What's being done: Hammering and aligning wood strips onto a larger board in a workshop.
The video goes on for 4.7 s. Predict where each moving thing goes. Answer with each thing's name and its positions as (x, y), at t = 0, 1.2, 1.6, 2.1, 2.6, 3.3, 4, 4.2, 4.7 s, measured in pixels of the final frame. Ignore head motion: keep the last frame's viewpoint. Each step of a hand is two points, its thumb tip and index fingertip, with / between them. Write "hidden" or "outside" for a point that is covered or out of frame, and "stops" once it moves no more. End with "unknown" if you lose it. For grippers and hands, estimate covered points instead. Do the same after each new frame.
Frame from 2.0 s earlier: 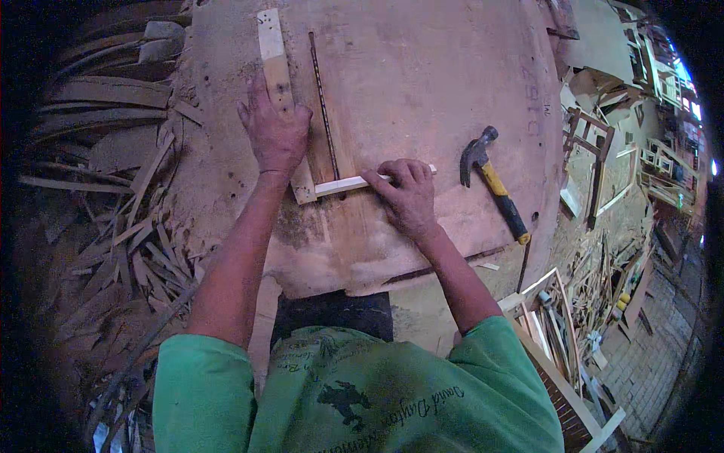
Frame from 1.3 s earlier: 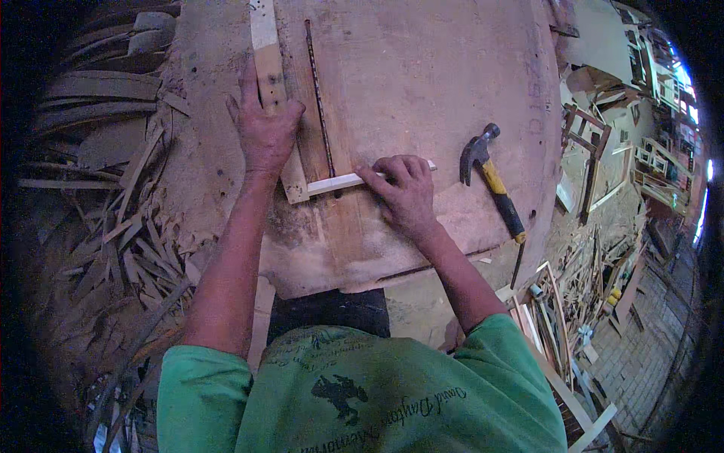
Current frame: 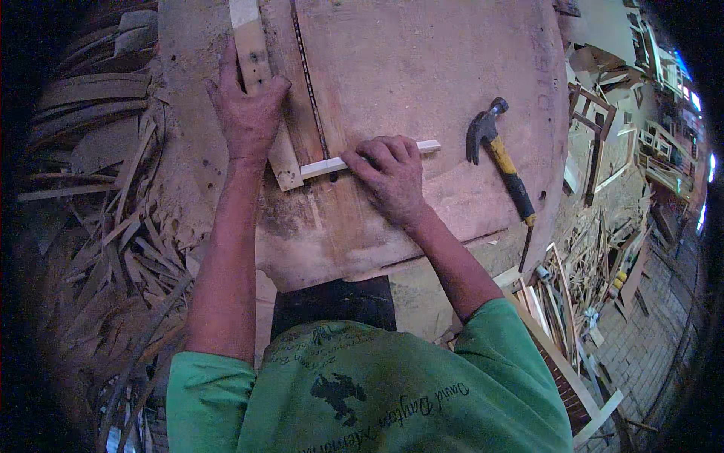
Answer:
claw hammer with yellow and black handle: (501, 156) (501, 156) (501, 156) (501, 156) (501, 156) (501, 156) (501, 156) (490, 184) (316, 265)
short thin pale wood strip: (371, 157) (372, 157) (371, 157) (371, 158) (371, 157) (371, 156) (431, 142) stops
right hand: (360, 175)/(345, 154) (361, 175)/(346, 155) (361, 176)/(346, 156) (359, 176)/(345, 154) (360, 176)/(346, 156) (357, 173)/(345, 154) (486, 160)/(509, 146) (482, 185)/(501, 173) (293, 275)/(323, 262)

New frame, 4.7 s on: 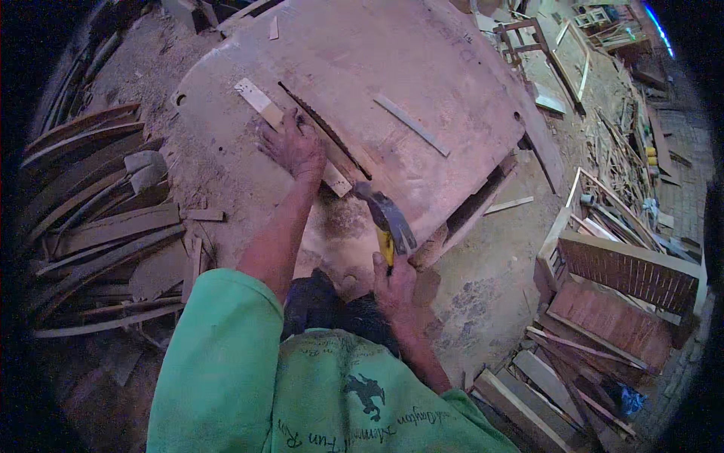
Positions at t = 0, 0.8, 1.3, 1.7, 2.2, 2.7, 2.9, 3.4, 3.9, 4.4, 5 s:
claw hammer with yellow and black handle: (387, 243) (369, 230) (368, 223) (375, 227) (375, 221) (376, 214) (468, 280) (390, 241) (398, 225) stops
short thin pale wood strip: (412, 125) (412, 125) (412, 125) (412, 125) (412, 125) (412, 125) (412, 125) (412, 125) (406, 119) (395, 165) (381, 154)
left hand: (305, 123)/(292, 108) (307, 121)/(294, 112) (302, 119)/(294, 110) (306, 124)/(296, 115) (308, 123)/(298, 115) (305, 128)/(298, 120) (304, 126)/(296, 117) (295, 129)/(275, 110) (291, 134)/(250, 129) (293, 132)/(251, 125) unknown
right hand: (374, 256)/(391, 243) (359, 234)/(373, 225) (355, 234)/(371, 226) (366, 242)/(373, 240) (362, 236)/(373, 234) (362, 240)/(376, 238) (433, 280)/(407, 263) (391, 250)/(396, 233) (417, 131)/(415, 114) (397, 169)/(387, 163) (387, 158)/(372, 154)

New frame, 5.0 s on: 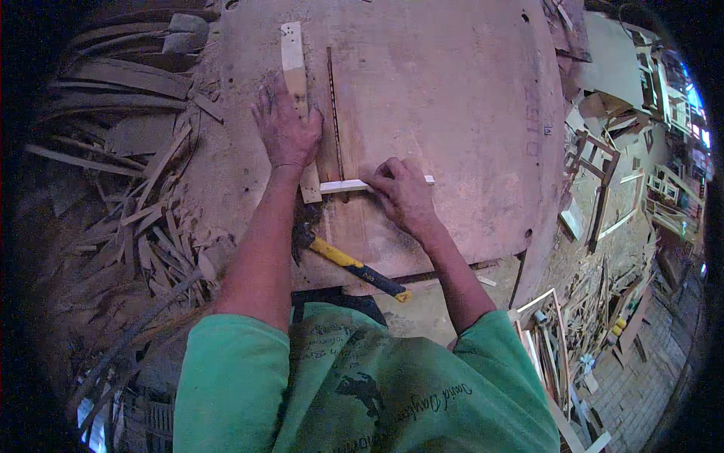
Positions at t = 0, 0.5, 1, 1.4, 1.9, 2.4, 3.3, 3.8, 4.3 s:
claw hammer with yellow and black handle: (343, 260) (343, 260) (343, 260) (343, 260) (302, 272) (280, 261) (356, 262) stops
short thin pale wood strip: (377, 183) (377, 183) (377, 182) (378, 182) (378, 182) (378, 182) (378, 182) (417, 208) (381, 187)
right hand: (379, 191)/(369, 178) (375, 190)/(367, 177) (376, 194)/(364, 178) (364, 224)/(369, 201) (299, 286)/(308, 268) (288, 270)/(293, 239) (519, 201)/(531, 184) (411, 212)/(408, 194) (372, 193)/(361, 176)

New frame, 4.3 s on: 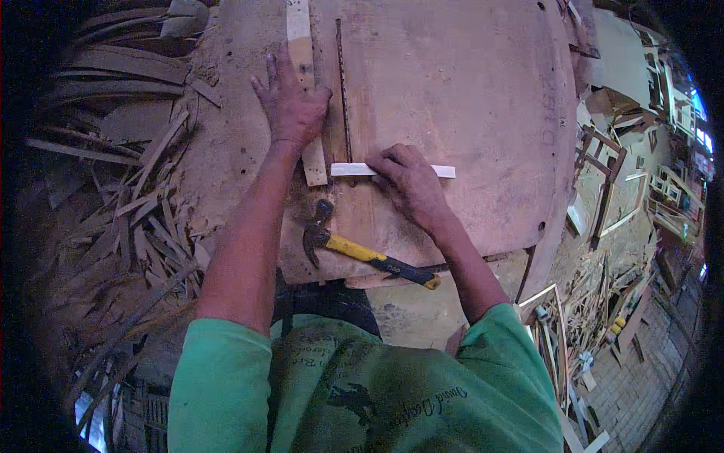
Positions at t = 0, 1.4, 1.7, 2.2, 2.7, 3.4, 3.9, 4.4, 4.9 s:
claw hammer with yellow and black handle: (362, 253) (362, 253) (362, 253) (362, 253) (372, 284) (390, 371) (471, 357) (532, 338) (600, 253)
short thin pale wood strip: (394, 170) (388, 164) (389, 164) (391, 243) (384, 288) hidden hidden (539, 338) hidden
left hand: (324, 86)/(282, 46) (324, 88)/(284, 48) (326, 88)/(287, 50) (329, 67)/(292, 40) (300, 144)/(286, 120) (450, 180)/(440, 158) (553, 264)/(560, 249) (545, 340)/(540, 328) (593, 266)/(589, 258)
right hand: (383, 178)/(371, 159) (376, 175)/(366, 160) (381, 176)/(368, 161) (378, 241)/(382, 219) (367, 288)/(382, 272) (387, 369)/(385, 368) (441, 355)/(437, 354) (534, 331)/(530, 329) (597, 258)/(592, 254)

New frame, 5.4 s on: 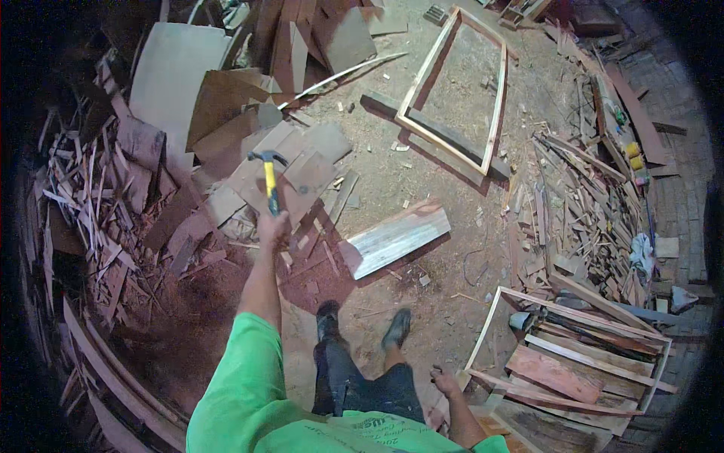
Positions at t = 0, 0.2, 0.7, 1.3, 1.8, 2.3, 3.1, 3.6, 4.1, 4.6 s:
claw hammer with yellow and black handle: (270, 179) (266, 177) (270, 184) (265, 199) stops
wide pale plank with reddish edge: (395, 238) (395, 238) (395, 238) (393, 244) (407, 288) (353, 418) outside outside stops
left hand: (288, 213)/(279, 215) (279, 208)/(262, 208) (294, 218)/(279, 208) (346, 260)/(344, 268) (347, 294)/(339, 299) (291, 442)/(288, 436) outside outside outside outside
right hand: (428, 370)/(431, 363) (445, 356)/(448, 351) (452, 267)/(454, 266) (436, 207)/(433, 215) unknown

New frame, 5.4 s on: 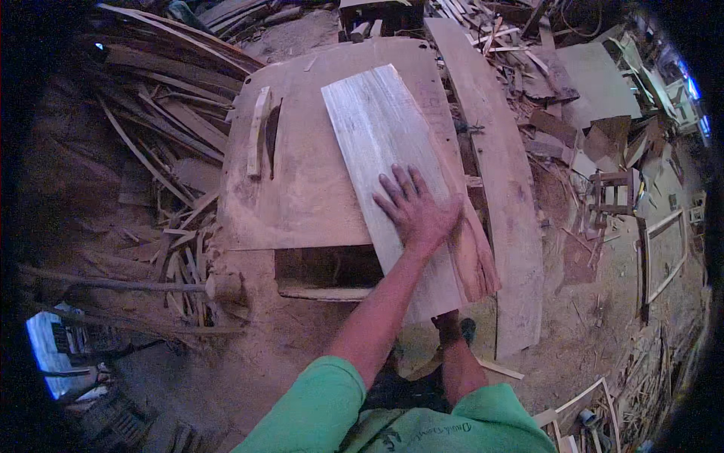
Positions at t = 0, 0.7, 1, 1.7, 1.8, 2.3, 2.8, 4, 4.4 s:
wide pale plank with reddish edge: (407, 187) (408, 186) (385, 211) (311, 285) (308, 284) (309, 277) (307, 267) (299, 219) (298, 204)
left hand: (455, 195)/(406, 166) (406, 263)/(397, 268) (356, 288)/(365, 284) (283, 359)/(292, 347) (277, 359)/(288, 347) (282, 354)/(288, 342) (278, 346)/(284, 333) (267, 300)/(276, 291) (268, 283)/(278, 278)
right hand: (440, 284)/(433, 280) (513, 262)/(510, 249) (436, 291)/(449, 272) (346, 374)/(372, 355) (345, 372)/(371, 353) (350, 367)/(368, 351) (347, 356)/(364, 341) (343, 306)/(356, 305) (347, 285)/(354, 293)

